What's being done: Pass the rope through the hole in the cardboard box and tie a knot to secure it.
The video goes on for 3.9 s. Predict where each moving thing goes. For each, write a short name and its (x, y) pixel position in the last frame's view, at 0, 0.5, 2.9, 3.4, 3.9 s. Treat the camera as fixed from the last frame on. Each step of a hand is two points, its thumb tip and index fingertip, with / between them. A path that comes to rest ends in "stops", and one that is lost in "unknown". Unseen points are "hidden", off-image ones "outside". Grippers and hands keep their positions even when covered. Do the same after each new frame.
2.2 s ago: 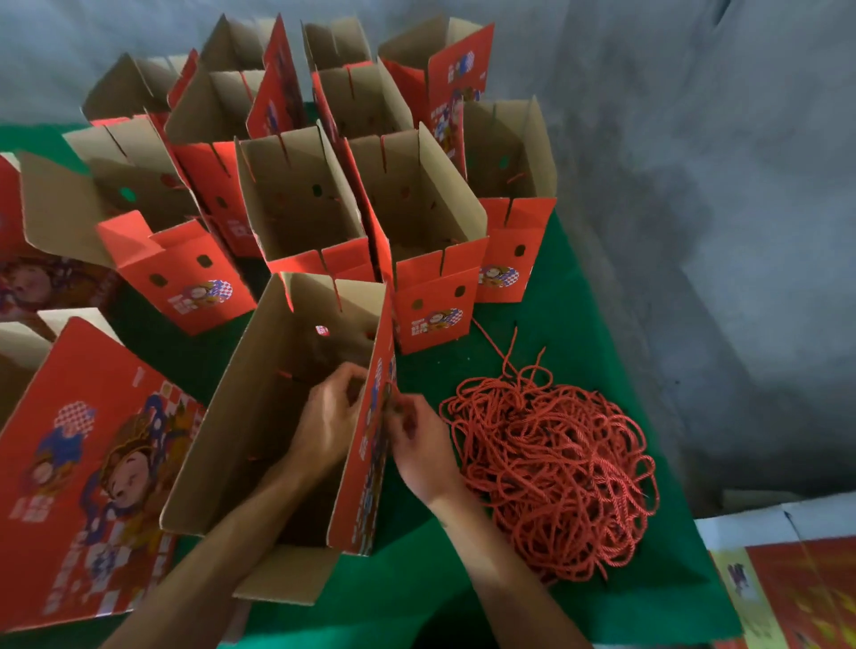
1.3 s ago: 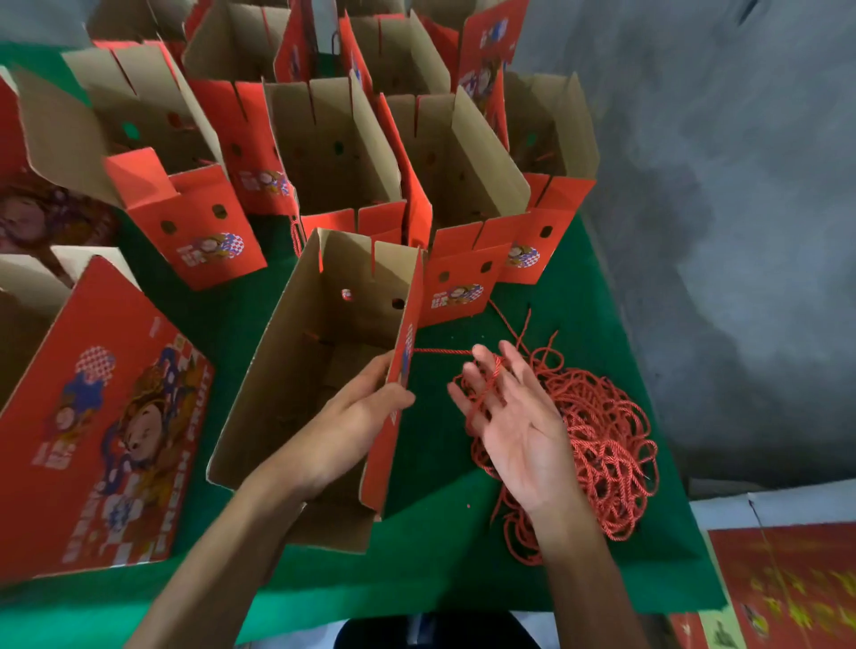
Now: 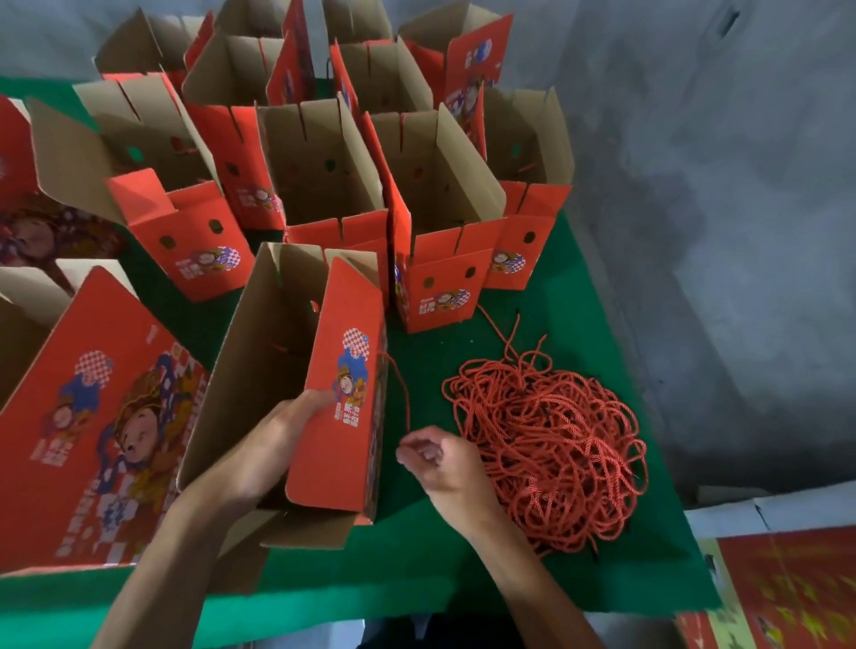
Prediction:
red cardboard gift box: (294, 395) (285, 399) (556, 268) (548, 223) (534, 176)
short red rope: (405, 399) (390, 417) hidden hidden hidden
left hand: (335, 385)/(351, 402) (298, 401)/(321, 399) (613, 322)/(617, 266) (568, 294)/(597, 266) (519, 256)/(536, 222)
right hand: (403, 453)/(401, 452) (381, 437)/(377, 439) unknown

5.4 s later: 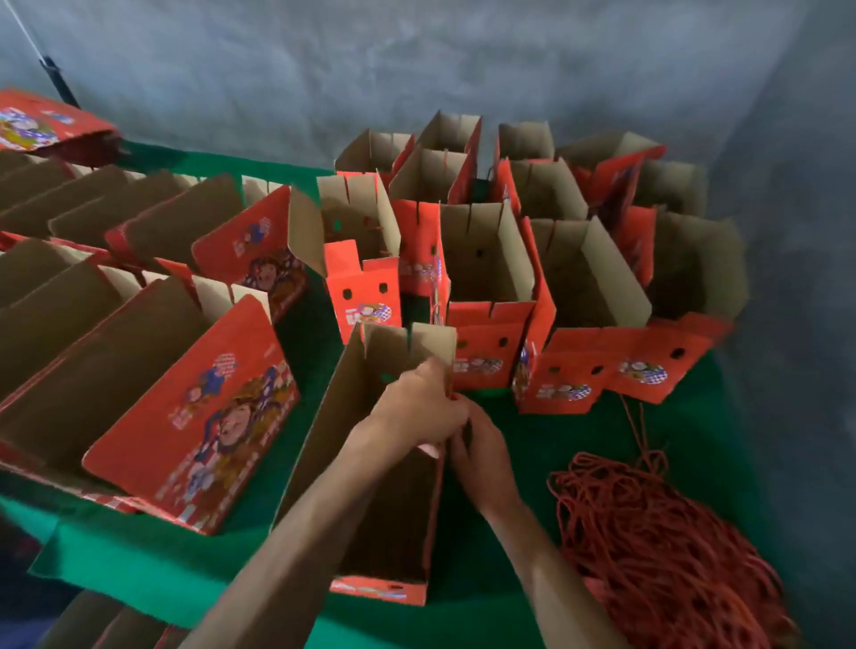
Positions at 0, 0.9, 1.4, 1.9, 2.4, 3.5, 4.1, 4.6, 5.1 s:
red cardboard gift box: (374, 462) (433, 481) (444, 482) (444, 479) (471, 484) (433, 476) (455, 450) (468, 457) (470, 452)
short red rope: hidden (514, 467) (517, 464) (536, 501) (564, 458) (527, 475) (530, 499) (521, 495) (533, 466)
left hand: (456, 402)/(449, 393) (480, 447)/(470, 460) (493, 401)/(518, 464) (501, 465)/(506, 467) (534, 428)/(528, 435) (484, 464)/(479, 453) (483, 409)/(485, 419) (504, 415)/(504, 444) (518, 519)/(513, 497)
right hand: (451, 420)/(449, 400) (513, 473)/(505, 472) (515, 460)/(503, 469) (541, 518)/(539, 530) (581, 469)/(573, 459) (552, 437)/(548, 443) (529, 484)/(522, 481) (517, 502)/(508, 506) (529, 520)/(510, 504)

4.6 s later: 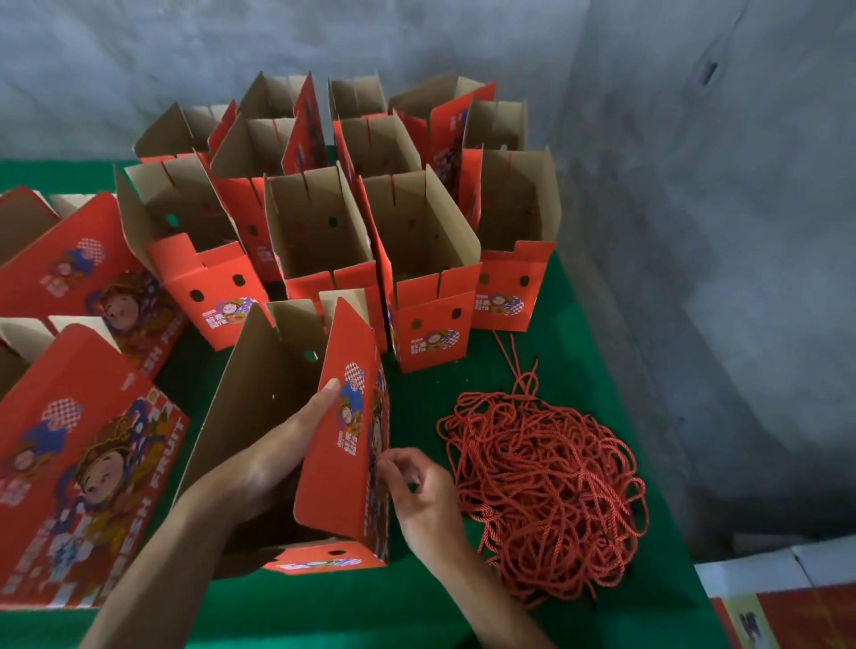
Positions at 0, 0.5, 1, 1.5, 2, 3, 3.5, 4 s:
red cardboard gift box: (301, 435) (314, 428) (395, 412) (549, 349) (551, 325) (542, 256) (542, 267) (542, 267)
short red rope: (387, 452) (392, 421) hidden hidden hidden hidden hidden hidden
left hand: (337, 382)/(360, 409) (384, 476)/(381, 457) (458, 446)/(472, 455) (628, 399)/(644, 353) (572, 376)/(585, 356) (518, 320)/(525, 285) (453, 377)/(454, 350) (367, 397)/(366, 374)
right hand: (383, 460)/(376, 466) (394, 473)/(376, 464) (405, 525)/(455, 453) (556, 446)/(594, 406) (589, 381)/(607, 353) unknown

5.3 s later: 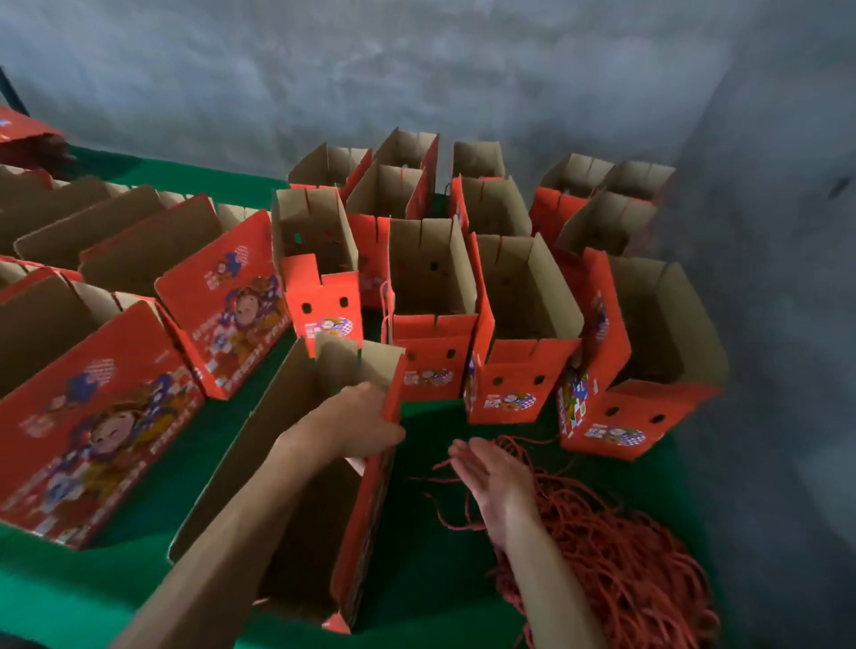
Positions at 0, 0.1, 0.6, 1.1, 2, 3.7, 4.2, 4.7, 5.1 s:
red cardboard gift box: (305, 482) (333, 490) (391, 490) (368, 485) (352, 488) hidden (350, 489) (355, 489) (344, 488)
short red rope: hidden hidden hidden (525, 532) (444, 498) (459, 489) (452, 509) (442, 517) (423, 525)
left hand: (395, 429)/(390, 435) (418, 447)/(418, 454) (462, 467)/(468, 468) (448, 454)/(448, 442) (414, 455)/(415, 464) unknown
right hand: (471, 444)/(465, 445) (497, 453)/(487, 453) (559, 521)/(561, 503) (527, 522)/(530, 529) (442, 480)/(436, 493) (473, 513)/(469, 547) (503, 520)/(512, 500) (434, 569)/(436, 563) (422, 542)/(418, 547)

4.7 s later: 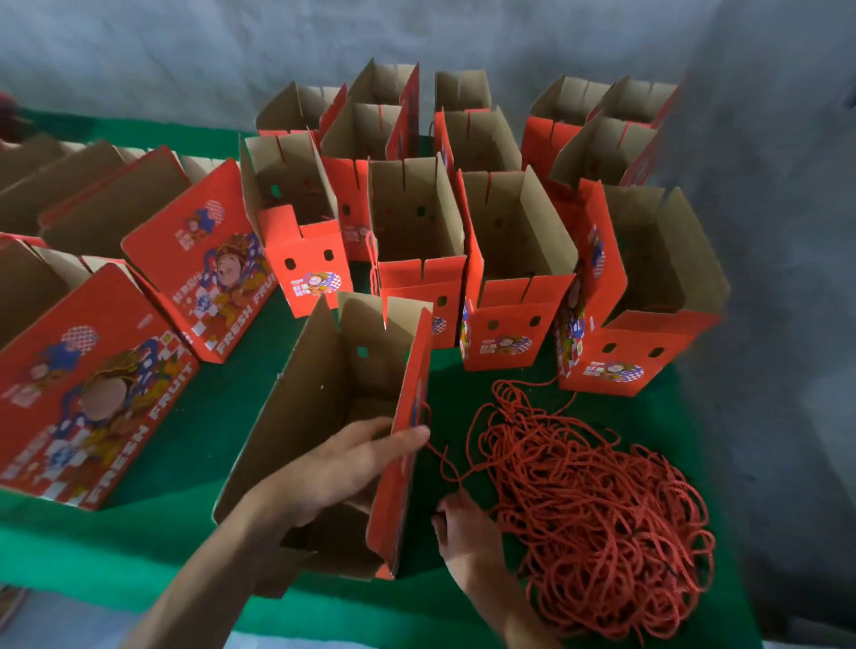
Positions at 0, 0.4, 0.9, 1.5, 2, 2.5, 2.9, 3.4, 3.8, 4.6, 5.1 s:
red cardboard gift box: (341, 435) (333, 435) (345, 433) (348, 425) (333, 420) (339, 424) (417, 413) (429, 457) (440, 451) (403, 441) (388, 437)
short red rope: (444, 462) (424, 469) (426, 429) (426, 436) (416, 432) (416, 415) hidden hidden hidden hidden hidden
short red rope: hidden hidden hidden hidden hidden (465, 435) (564, 412) (526, 415) (499, 417) (502, 407) (500, 442)
left hand: (423, 426)/(425, 430) (387, 444)/(380, 446) (410, 441)/(398, 437) (408, 477)/(411, 451) (372, 437)/(388, 409) (286, 386)/(306, 377) (351, 401)/(351, 394) (467, 420)/(461, 418) (453, 411)/(447, 437) unknown
right hand: (437, 508)/(439, 503) (420, 484)/(417, 488) (424, 473)/(424, 481) (443, 449)/(433, 461) (435, 459)/(442, 473) (418, 439)/(412, 445) (547, 412)/(541, 417) (531, 418)/(521, 423) (483, 416)/(478, 426) (487, 403)/(480, 422) (511, 456)/(513, 483)

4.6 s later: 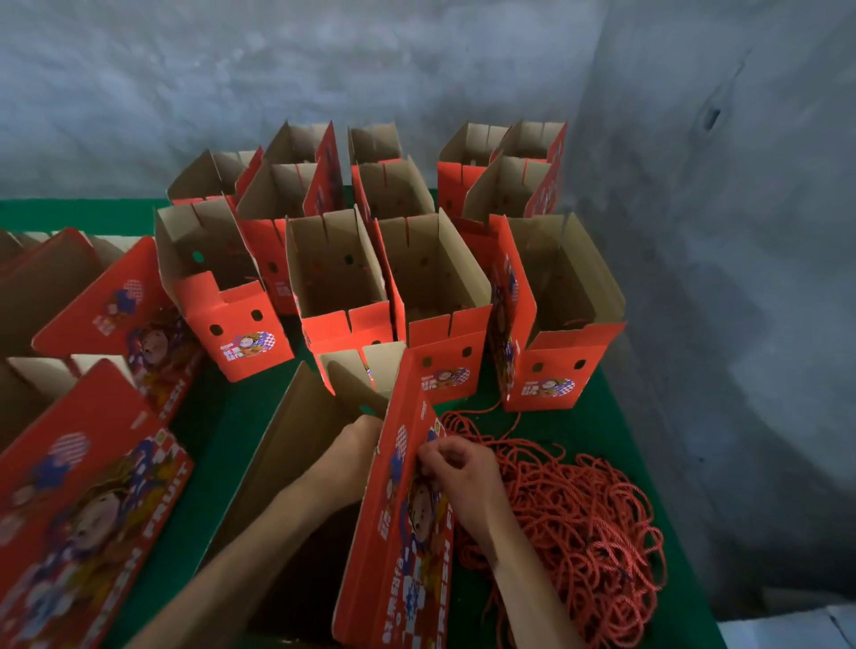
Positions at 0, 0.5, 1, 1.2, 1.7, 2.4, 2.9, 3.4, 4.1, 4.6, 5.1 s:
red cardboard gift box: (330, 503) (322, 499) (346, 506) (338, 504) (348, 489) (327, 478) (337, 471) (342, 470) (329, 470) (337, 440) (296, 125)
short red rope: (439, 444) (446, 479) (486, 426) (471, 470) (438, 486) (412, 488) (413, 488) (417, 473) (415, 447) hidden hidden
right hand: (422, 444)/(418, 464) (460, 491)/(465, 518) (502, 430)/(494, 436) (504, 480)/(506, 467) (447, 519)/(436, 505) (397, 506)/(396, 516) (406, 509)/(400, 525) (402, 519)/(402, 520) (396, 497)/(406, 462) (392, 617)/(385, 566) (424, 169)/(392, 171)

